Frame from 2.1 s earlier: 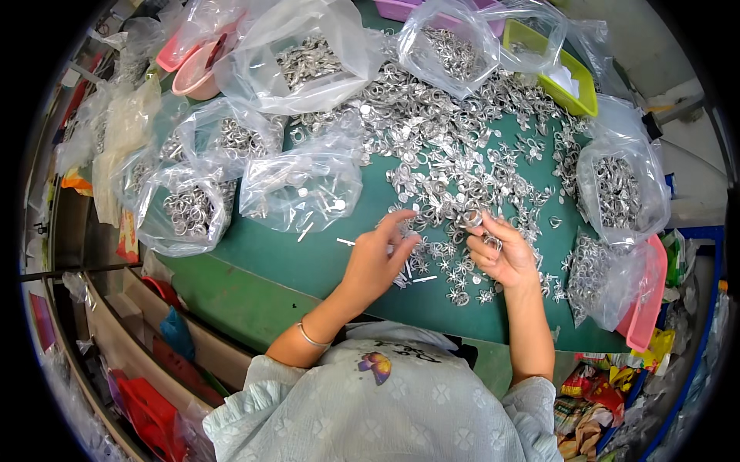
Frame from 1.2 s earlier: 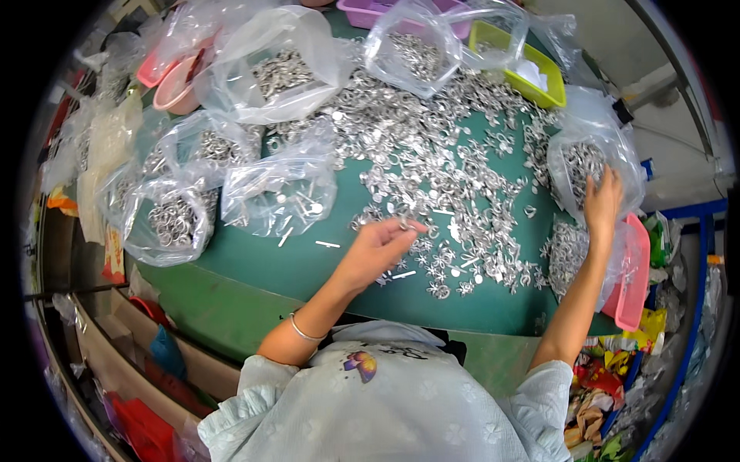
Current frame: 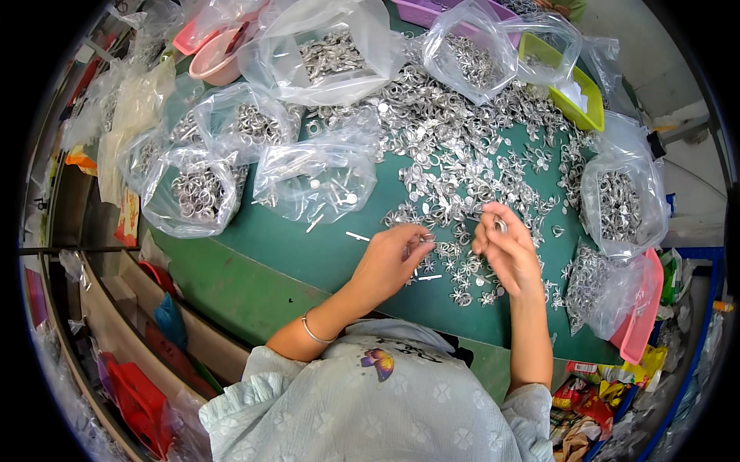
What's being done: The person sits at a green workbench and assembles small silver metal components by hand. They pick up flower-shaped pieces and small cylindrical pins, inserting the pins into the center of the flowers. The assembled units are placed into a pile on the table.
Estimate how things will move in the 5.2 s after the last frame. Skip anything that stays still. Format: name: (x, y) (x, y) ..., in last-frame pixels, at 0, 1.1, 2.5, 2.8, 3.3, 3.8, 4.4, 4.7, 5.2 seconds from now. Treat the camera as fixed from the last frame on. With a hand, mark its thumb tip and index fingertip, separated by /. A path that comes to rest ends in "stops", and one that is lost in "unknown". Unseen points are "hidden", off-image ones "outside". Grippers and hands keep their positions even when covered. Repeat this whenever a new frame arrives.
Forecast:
small cluster of silver rings: hidden hidden (500, 246) (489, 249) (496, 249) (496, 247) (485, 243) (506, 259) (553, 294)
left hand: (431, 248)/(427, 235) (407, 247)/(423, 239) (488, 267)/(487, 248) (488, 267)/(481, 252) (490, 260)/(492, 248) (485, 245)/(491, 241) (474, 230)/(478, 238) (472, 252)/(480, 251) (445, 225)/(448, 221)
right hand: (486, 227)/(481, 208) (505, 214)/(498, 192) (518, 240)/(501, 237) (500, 255)/(499, 245) (510, 257)/(514, 248) (504, 257)/(510, 250) (492, 249)/(483, 241) (520, 239)/(504, 244) (571, 276)/(561, 285)

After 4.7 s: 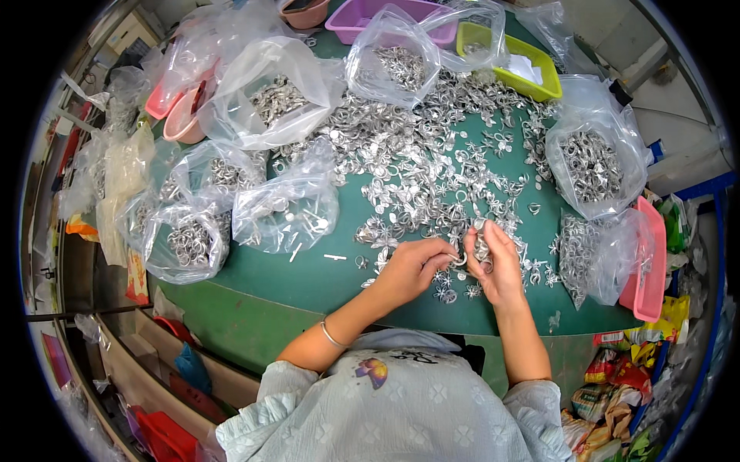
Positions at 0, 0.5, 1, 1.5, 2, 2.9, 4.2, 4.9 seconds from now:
small cluster of silver rings: (480, 248) (538, 272) (650, 279) hidden hidden hidden hidden hidden
handful of flat-topped silver pieces: hidden hidden hidden hidden hidden (344, 274) (381, 262) hidden
left hand: (443, 249)/(452, 246) (414, 230)/(417, 225) (408, 234)/(410, 227) (409, 232)/(417, 235) (439, 262)/(443, 253) (340, 251)/(360, 236) (397, 271)/(385, 239) (435, 264)/(440, 251)
right hand: (489, 225)/(474, 234) (555, 249)/(545, 261) (663, 266)/(654, 264) (631, 238)/(636, 227) (445, 267)/(439, 247) (465, 217)/(469, 204) (401, 247)/(392, 238) (466, 261)/(467, 255)

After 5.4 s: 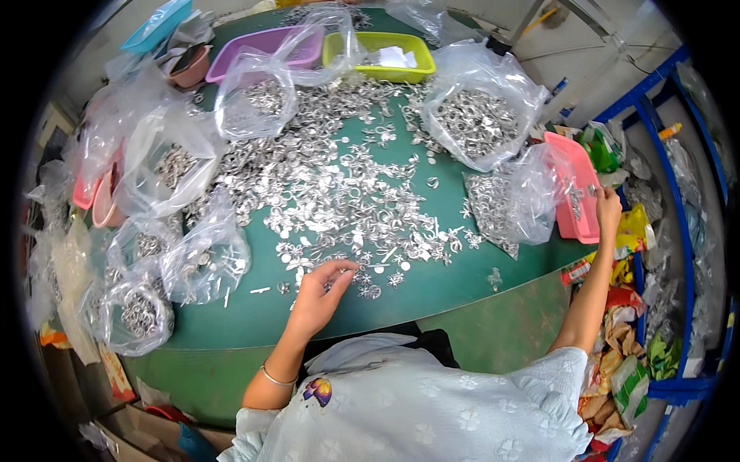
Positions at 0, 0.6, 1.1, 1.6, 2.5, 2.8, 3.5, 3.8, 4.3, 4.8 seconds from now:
handful of flat-topped silver pieces: hidden (314, 288) (315, 286) (291, 308) (230, 286) hidden hidden hidden hidden (202, 288)
left hand: (349, 275)/(354, 268) (314, 263)/(334, 252) (295, 260)/(324, 249) (280, 296)/(287, 276) (219, 276)/(219, 264) (205, 268)/(183, 255) (201, 261)/(203, 258) (201, 254)/(199, 250) (198, 261)/(191, 255) (203, 289)/(205, 278)
right hand: (601, 186)/(602, 189) (437, 185)/(441, 173) (386, 226)/(386, 217) (387, 232)/(389, 225) (396, 219)/(390, 224) (400, 206)/(390, 207) (395, 202)/(387, 206) (395, 205)/(387, 209) (373, 223)/(365, 225) (216, 254)/(208, 252)

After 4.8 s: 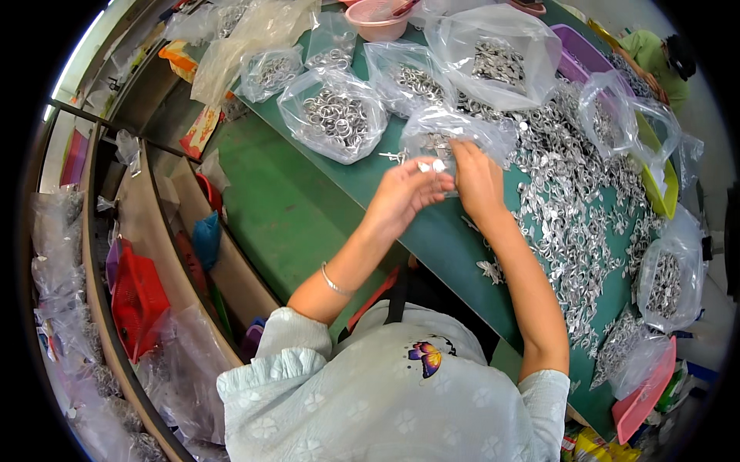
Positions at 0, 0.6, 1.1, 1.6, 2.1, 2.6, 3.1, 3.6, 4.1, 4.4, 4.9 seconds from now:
clear plastic bag of silver discs and pins: (459, 141) (470, 149) (467, 155) (465, 154) (458, 153) (463, 158) (463, 158) (456, 148) (454, 151) (464, 148) (467, 160)
handful of flat-topped silver pieces: (431, 167) (454, 171) (448, 188) (442, 205) (426, 230) (434, 223) (429, 229) hidden hidden hidden hidden
left hand: (434, 169)/(440, 163) (455, 168)/(461, 159) (441, 163)/(446, 154) (436, 188)/(452, 185) (433, 203)/(442, 200) (436, 199)/(455, 195) (437, 198)/(447, 197) (414, 140)/(405, 155) (412, 158)/(405, 175) (412, 157)/(407, 170) (495, 263)/(506, 263)
right hand: (464, 159)/(458, 150) (462, 165)/(460, 161) (458, 160)/(450, 148) (454, 183)/(451, 179) (439, 149)/(440, 140) (458, 179)/(455, 179) (484, 188)/(487, 170) (476, 180)/(485, 181) (434, 142)/(429, 138) (445, 148)/(446, 146) (531, 288)/(522, 277)

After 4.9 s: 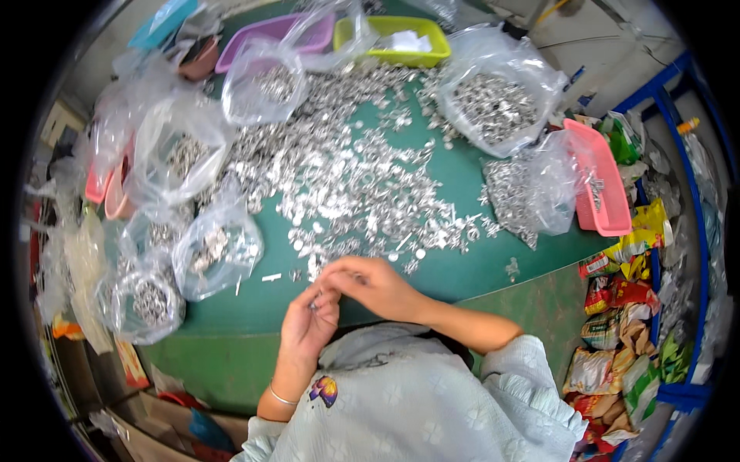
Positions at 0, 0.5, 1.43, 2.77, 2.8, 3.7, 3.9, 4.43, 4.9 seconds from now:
left hand: (312, 282)/(323, 271) (348, 253)/(354, 248) (292, 39)/(310, 43) (155, 346)/(152, 334) (143, 344)/(141, 333) (257, 303)/(247, 286) (307, 285)/(304, 267) (331, 236)/(328, 225) (316, 252)/(338, 247)
right hand: (337, 280)/(326, 278) (424, 247)/(409, 249) (439, 240)/(433, 238) (394, 252)/(389, 249) (391, 251)/(387, 248) (392, 254)/(384, 241) (407, 223)/(402, 213) (387, 215)/(383, 215) (344, 251)/(334, 235)

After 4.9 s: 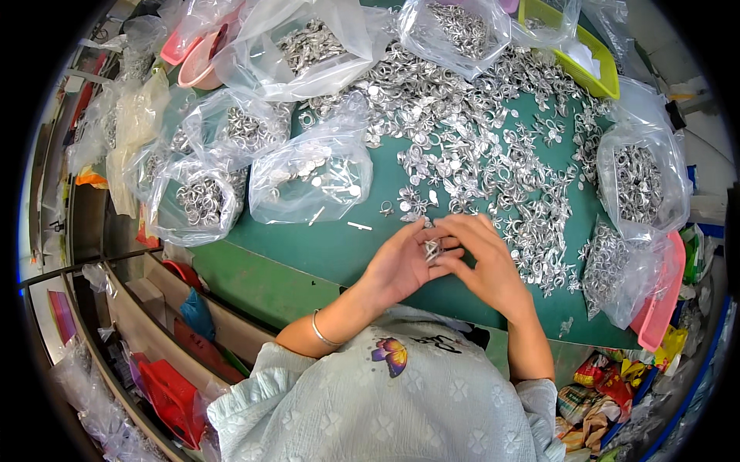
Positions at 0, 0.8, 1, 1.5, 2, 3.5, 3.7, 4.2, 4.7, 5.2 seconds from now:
handful of silver flower rings: (431, 249) (446, 235) (445, 245) (441, 271) hidden (433, 217) (432, 220) (460, 222) (445, 228) (450, 225)
left hand: (422, 224)/(446, 231) (444, 244)/(456, 231) (455, 253)/(460, 233) (450, 238)/(470, 251) (451, 214)/(451, 198) (425, 185)/(457, 186) (424, 192)/(458, 188) (453, 225)/(466, 192) (458, 236)/(462, 180) (440, 207)/(452, 194)
right hand: (455, 243)/(454, 223) (495, 221)/(491, 227) (487, 229)/(483, 235) (456, 275)/(461, 270) (477, 199)/(482, 183) (511, 157)/(508, 164) (487, 185)/(482, 182) (462, 217)/(462, 217) (464, 220)/(469, 223) (468, 215)/(471, 224)

